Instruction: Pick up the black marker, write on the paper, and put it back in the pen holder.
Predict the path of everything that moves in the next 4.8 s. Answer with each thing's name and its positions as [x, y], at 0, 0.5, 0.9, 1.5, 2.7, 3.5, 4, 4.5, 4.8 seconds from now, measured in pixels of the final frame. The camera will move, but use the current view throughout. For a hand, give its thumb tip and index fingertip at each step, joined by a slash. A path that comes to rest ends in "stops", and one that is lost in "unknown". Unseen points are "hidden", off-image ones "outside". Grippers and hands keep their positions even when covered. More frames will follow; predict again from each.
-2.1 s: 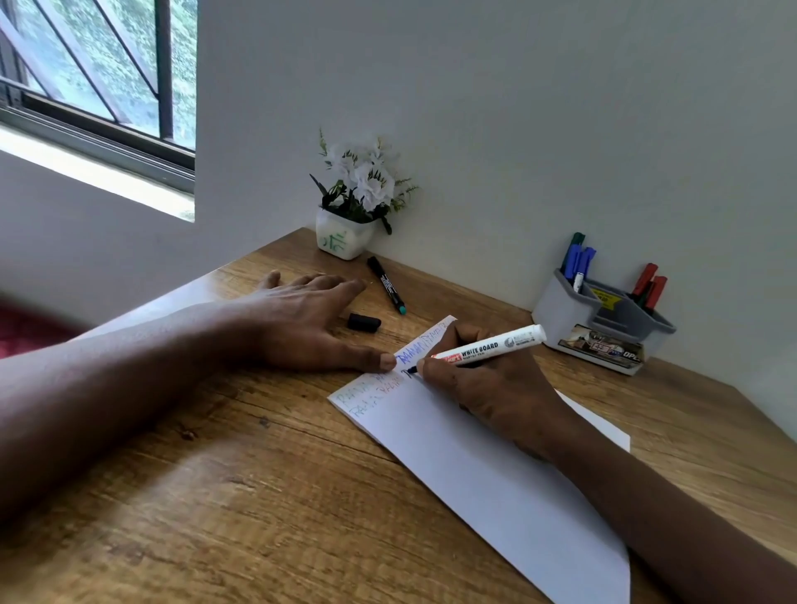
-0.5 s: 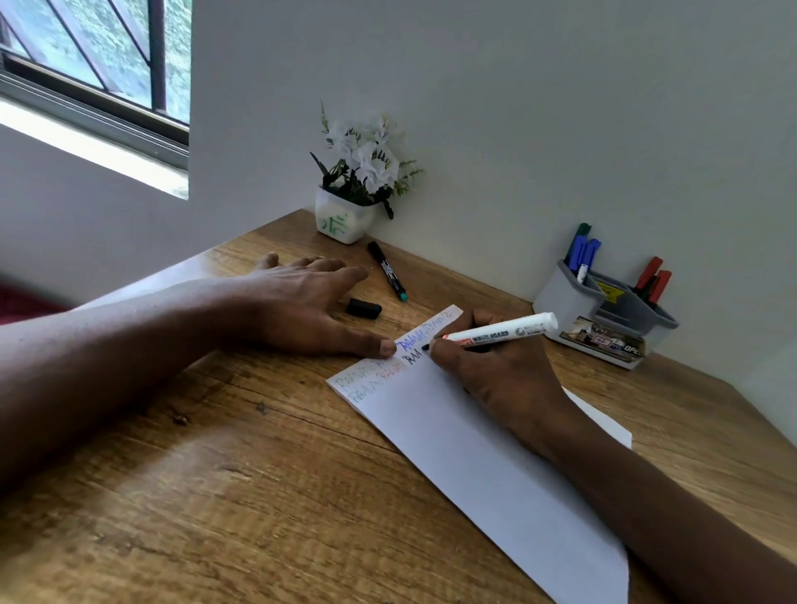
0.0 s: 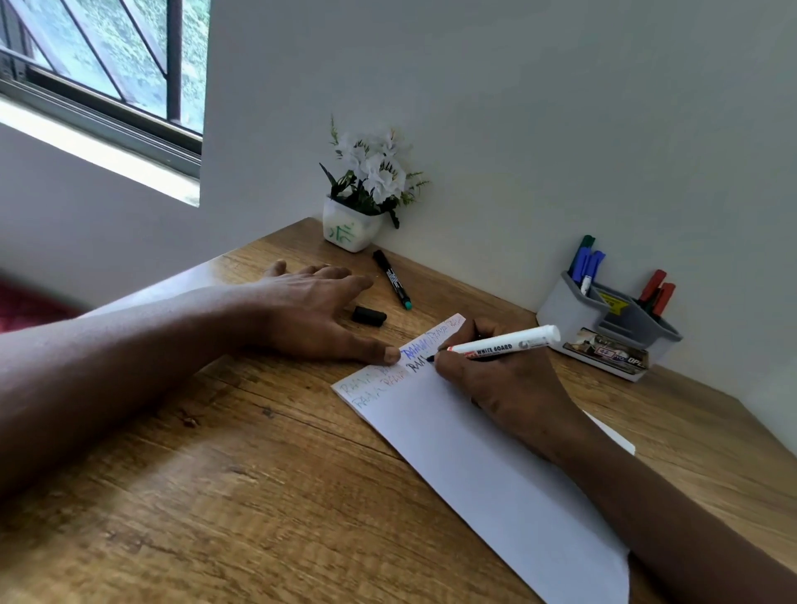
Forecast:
white whiteboard marker: [497, 345] [495, 344] [502, 340] [494, 340] [500, 330] [508, 327] [518, 310] [516, 313] [563, 290]
short black marker cap: [369, 316] [369, 316] [369, 316] [369, 316] hidden [442, 311] [450, 296] [452, 294] [548, 250]
left hand: [397, 350]/[374, 277] [396, 350]/[372, 278] [396, 349]/[373, 278] [402, 350]/[375, 280] [396, 318]/[398, 305] [438, 320]/[447, 306] [468, 264]/[462, 291] [454, 273]/[447, 276] [443, 321]/[422, 275]
right hand: [432, 357]/[448, 362] [435, 350]/[444, 352] [442, 342]/[450, 350] [438, 340]/[451, 351] [481, 305]/[458, 308] [480, 310]/[469, 319] [494, 279]/[479, 298] [503, 278]/[473, 291] [539, 277]/[536, 254]

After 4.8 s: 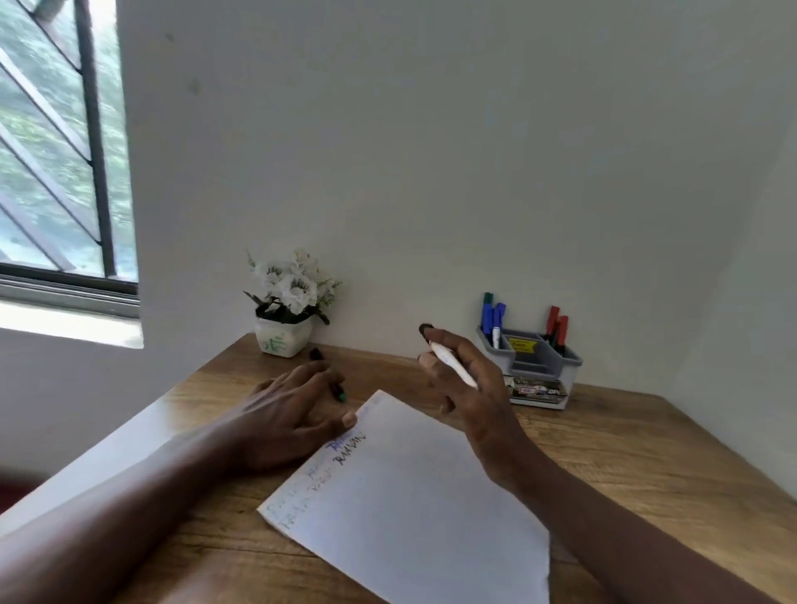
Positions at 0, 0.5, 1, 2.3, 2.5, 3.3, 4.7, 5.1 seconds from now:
white whiteboard marker: [450, 360] [527, 299] [495, 335] stops
short black marker cap: [427, 331] [547, 259] [498, 316] [492, 318] stops
slim black marker with green end: [329, 375] [329, 375] [329, 375] [336, 355] [358, 350] [382, 404] [429, 429] [409, 405]
slim black pen cap: [316, 356] [316, 356] [316, 356] [320, 341] [331, 340] [356, 391] [323, 406] [324, 405]
left hand: [353, 415]/[346, 368] [348, 421]/[348, 378] [349, 417]/[351, 378] [328, 379]/[314, 405] [325, 360]/[315, 323] [352, 395]/[360, 390] [352, 425]/[313, 379] [351, 427]/[316, 382]
right hand: [425, 356]/[422, 334] [529, 297]/[547, 244] [501, 335]/[494, 302] [344, 362]/[339, 345] [373, 355]/[352, 340] [381, 407]/[377, 397] [413, 391]/[388, 380] [378, 409]/[389, 405]

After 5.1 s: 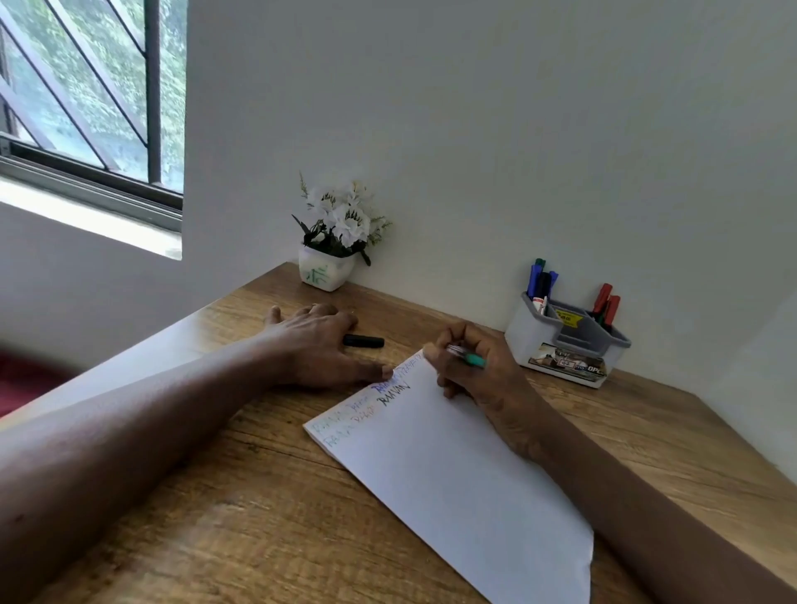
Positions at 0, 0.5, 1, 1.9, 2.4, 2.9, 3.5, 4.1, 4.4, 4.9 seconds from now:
slim black marker with green end: [458, 352] [480, 358] [471, 352] [473, 350] [473, 349] [473, 348] [474, 348] [477, 346] [502, 347] [497, 350]
slim black pen cap: [364, 341] [362, 342] [364, 343] [363, 343] [363, 343] [362, 343] [362, 345] [362, 345] [365, 343] [404, 334]
left hand: [394, 364]/[357, 318] [395, 366]/[359, 320] [394, 366]/[360, 319] [394, 366]/[361, 319] [393, 365]/[360, 320] [391, 366]/[359, 319] [392, 366]/[360, 318] [393, 365]/[360, 319] [380, 343]/[371, 314] [393, 335]/[400, 336]
right hand: [428, 351]/[436, 350] [427, 365]/[424, 362] [421, 369]/[438, 381] [424, 364]/[441, 378] [425, 362]/[441, 376] [425, 360]/[442, 374] [427, 360]/[435, 373] [430, 355]/[443, 370] [449, 341]/[444, 337] [452, 339]/[445, 336]

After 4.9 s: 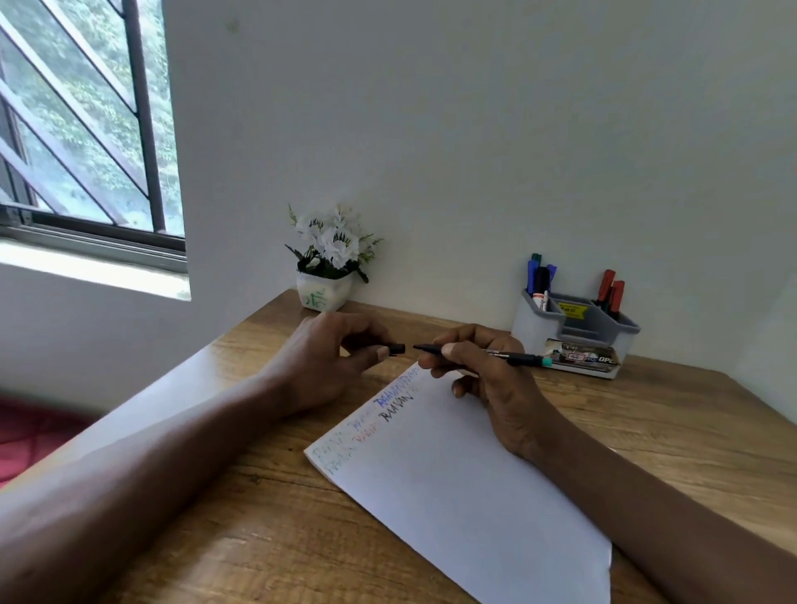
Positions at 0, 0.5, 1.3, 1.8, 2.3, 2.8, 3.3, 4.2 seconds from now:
slim black marker with green end: [486, 355] [480, 355] [473, 340] [515, 314] [643, 277] [613, 305] [619, 310] [619, 310]
slim black pen cap: [390, 350] [408, 357] [417, 343] [464, 302] [681, 237] [616, 284] [622, 289] [622, 289]
white paper: [464, 484] [464, 484] [464, 484] [464, 484] [464, 484] [464, 484] [474, 473] [438, 423]
left hand: [389, 350]/[394, 351] [399, 356]/[405, 358] [410, 348]/[409, 345] [401, 349]/[397, 337] [406, 374]/[400, 353] [395, 369]/[403, 352] [402, 355]/[376, 329] [407, 412]/[400, 369]
right hand: [447, 347]/[439, 345] [435, 350]/[438, 355] [430, 327]/[451, 347] [490, 297]/[473, 300] [642, 268]/[658, 236] [613, 308]/[612, 275] [529, 424]/[519, 359] [480, 462]/[493, 391]

